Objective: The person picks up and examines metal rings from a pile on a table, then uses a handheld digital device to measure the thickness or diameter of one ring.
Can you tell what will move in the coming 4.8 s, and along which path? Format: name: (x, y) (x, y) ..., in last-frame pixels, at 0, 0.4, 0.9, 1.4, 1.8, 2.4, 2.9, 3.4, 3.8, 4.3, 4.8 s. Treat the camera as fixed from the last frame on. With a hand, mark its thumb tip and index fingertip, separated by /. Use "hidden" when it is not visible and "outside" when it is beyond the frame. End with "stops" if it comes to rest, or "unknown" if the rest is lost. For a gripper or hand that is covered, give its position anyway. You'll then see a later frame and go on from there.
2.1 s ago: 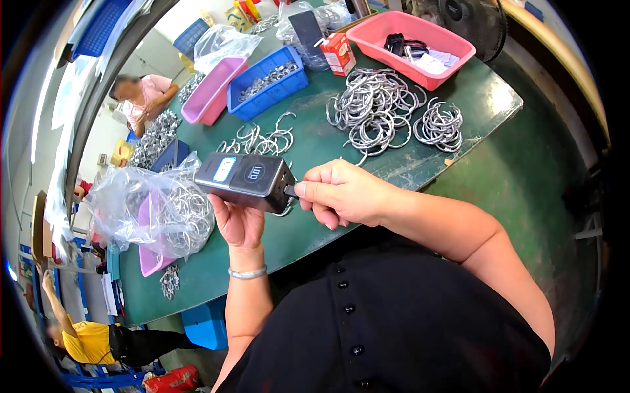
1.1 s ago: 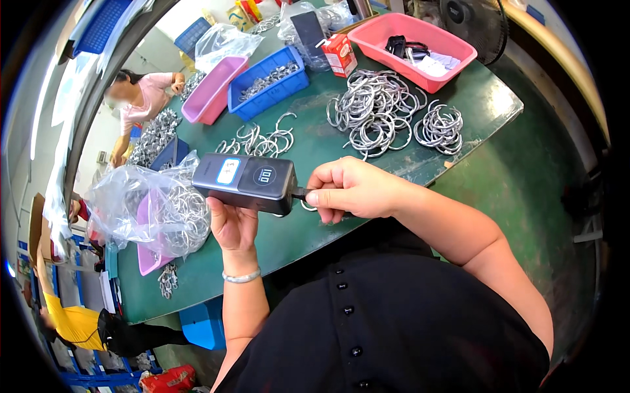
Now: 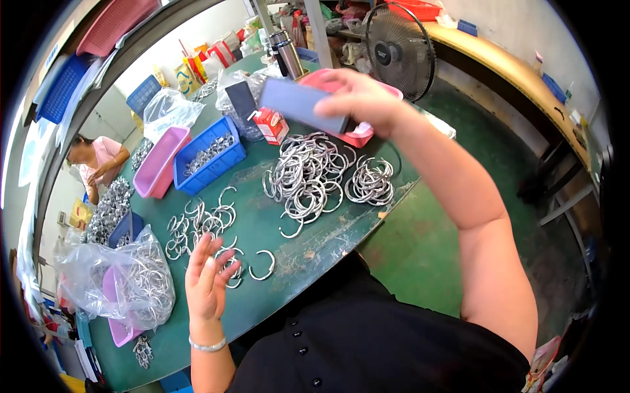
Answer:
black power bank with display and cable: (303, 106) (340, 71) (338, 65) (349, 81) (343, 92) (337, 94) (320, 111) stops
open hinged silver ring: (262, 265) (262, 265) (262, 265) (262, 265) (262, 265) (262, 265) (262, 265) (239, 303) stops
left hand: (209, 259)/(206, 236) (201, 291)/(203, 279) (203, 288)/(206, 278) (198, 310)/(201, 300) (195, 324)/(198, 316) (203, 319)/(205, 310) (236, 315)/(237, 305) (234, 313)/(242, 306) (227, 320)/(237, 318) (231, 320)/(240, 313) (235, 319)/(239, 310)
right hand: (318, 114)/(315, 87) (354, 79)/(357, 65) (370, 76)/(353, 60) (346, 75)/(363, 66) (339, 94)/(352, 76) (327, 81)/(327, 64) (270, 249)/(271, 244) (248, 285)/(253, 284) (250, 292)/(251, 293) (254, 293)/(252, 292) (256, 293)/(253, 289)

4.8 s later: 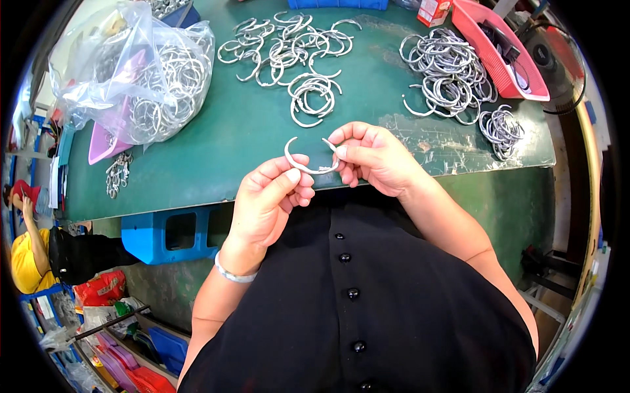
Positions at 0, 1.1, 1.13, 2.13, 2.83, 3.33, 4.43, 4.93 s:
open hinged silver ring: (312, 156) (326, 136) (325, 136) (324, 141) (333, 150) (324, 145) (332, 149) (331, 147)
left hand: (292, 170)/(303, 159) (309, 143)/(317, 127) (307, 142)/(316, 127) (289, 133)/(306, 126) (306, 168)/(308, 150) (304, 163)/(302, 144) (313, 161)/(326, 149) (312, 160)/(328, 146)
right hand: (339, 150)/(335, 142) (343, 144)/(340, 140) (343, 143)/(341, 138) (349, 161)/(350, 144) (359, 154)/(356, 137) (357, 158)/(351, 142) (348, 146)/(343, 150) (344, 133)/(342, 140)

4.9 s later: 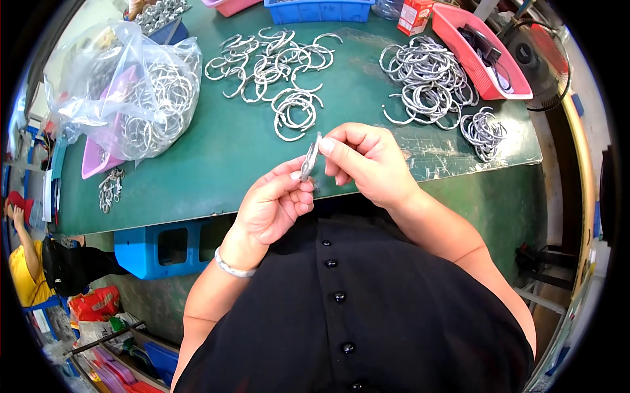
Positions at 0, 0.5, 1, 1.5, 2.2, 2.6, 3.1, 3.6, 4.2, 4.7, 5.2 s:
open hinged silver ring: (311, 157) (311, 155) (306, 154) (304, 155) (308, 154) (328, 145) (469, 93) (448, 76) (84, 61) hidden hidden
left hand: (295, 171)/(310, 157) (289, 167)/(301, 156) (282, 167)/(286, 154) (283, 168)/(284, 150) (274, 159)/(289, 146) (281, 162)/(291, 150) (276, 166)/(284, 153) (283, 168)/(289, 154) stops
right hand: (323, 144)/(322, 150) (335, 141)/(323, 128) (339, 144)/(323, 130) (341, 149)/(324, 130) (343, 145)/(329, 131) (352, 142)/(343, 123) (479, 97)/(477, 84) (461, 76)/(456, 62) (101, 7)/outside (308, 89)/(308, 85) (305, 87)/(303, 86)

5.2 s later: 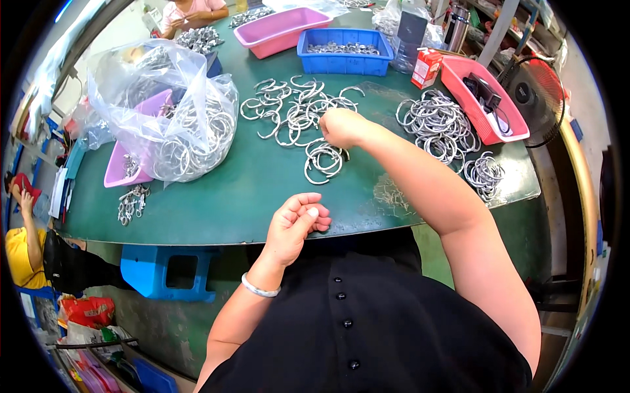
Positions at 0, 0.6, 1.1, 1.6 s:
open hinged silver ring: (331, 152) (330, 146) (349, 142) (386, 146)
right hand: (332, 137)/(330, 136) (348, 141)/(341, 134) (371, 144)/(367, 140) (399, 154)/(396, 147)

